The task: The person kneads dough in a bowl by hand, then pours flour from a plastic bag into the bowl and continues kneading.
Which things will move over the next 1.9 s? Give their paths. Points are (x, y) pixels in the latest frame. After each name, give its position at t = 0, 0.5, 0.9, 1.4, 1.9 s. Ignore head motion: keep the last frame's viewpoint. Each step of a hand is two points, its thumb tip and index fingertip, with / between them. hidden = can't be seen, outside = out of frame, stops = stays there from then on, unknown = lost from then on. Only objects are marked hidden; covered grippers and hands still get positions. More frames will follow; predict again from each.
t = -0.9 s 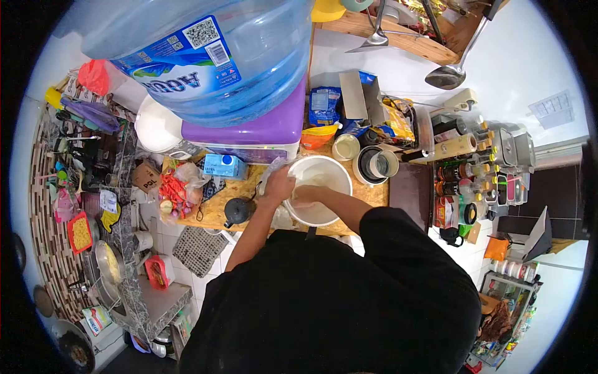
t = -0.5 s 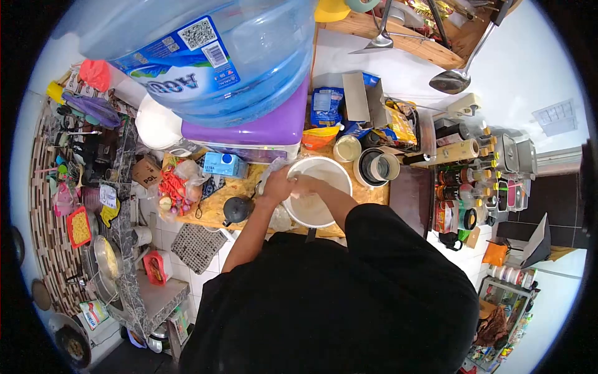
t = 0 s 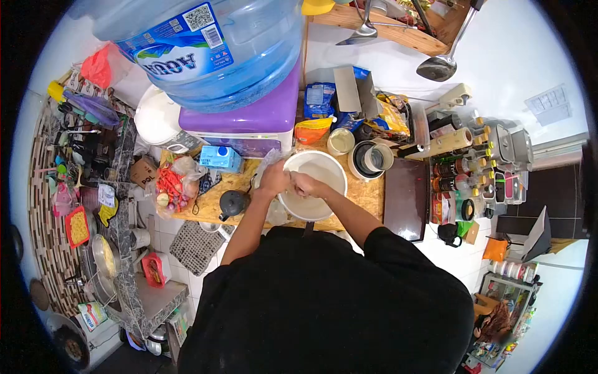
right hand: (291, 172)/(293, 182) (280, 184)/(282, 188) (288, 165)/(290, 176) (290, 193)/(292, 191) (291, 181)/(295, 188)

